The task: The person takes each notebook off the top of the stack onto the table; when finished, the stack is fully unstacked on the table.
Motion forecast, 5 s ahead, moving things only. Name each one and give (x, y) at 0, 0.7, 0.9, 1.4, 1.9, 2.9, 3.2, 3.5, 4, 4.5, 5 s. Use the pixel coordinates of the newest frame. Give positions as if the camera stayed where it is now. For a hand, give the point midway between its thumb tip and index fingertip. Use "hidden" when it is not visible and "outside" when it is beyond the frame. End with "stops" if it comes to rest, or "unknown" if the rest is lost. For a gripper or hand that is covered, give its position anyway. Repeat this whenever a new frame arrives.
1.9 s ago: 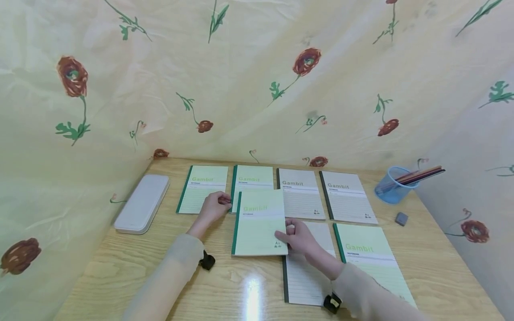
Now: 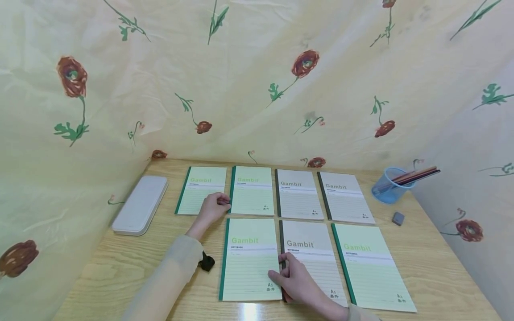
light green notebook with green spine: (252, 190) (252, 190) (252, 190) (252, 190) (252, 190) (252, 190) (252, 190) (251, 189) (251, 190) (249, 189) (235, 190)
left hand: (239, 203) (239, 203) (238, 203) (239, 203) (239, 203) (243, 201) (242, 201) (241, 201) (241, 196) (237, 193) (222, 194)
right hand: (279, 266) (282, 262) (283, 251) (285, 222) (282, 205) stops

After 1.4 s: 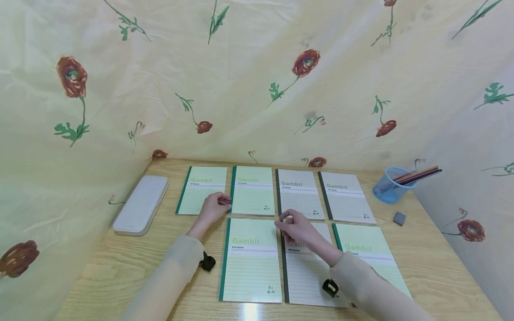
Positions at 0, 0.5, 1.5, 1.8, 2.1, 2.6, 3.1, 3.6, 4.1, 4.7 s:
light green notebook with green spine: (253, 190) (253, 190) (253, 190) (253, 190) (252, 189) (252, 190) (249, 189) (235, 190) (204, 203) (189, 241)
left hand: (239, 203) (240, 203) (243, 201) (242, 201) (242, 201) (241, 196) (237, 193) (222, 194) (188, 212) (170, 251)
right hand: (285, 222) (282, 205) stops

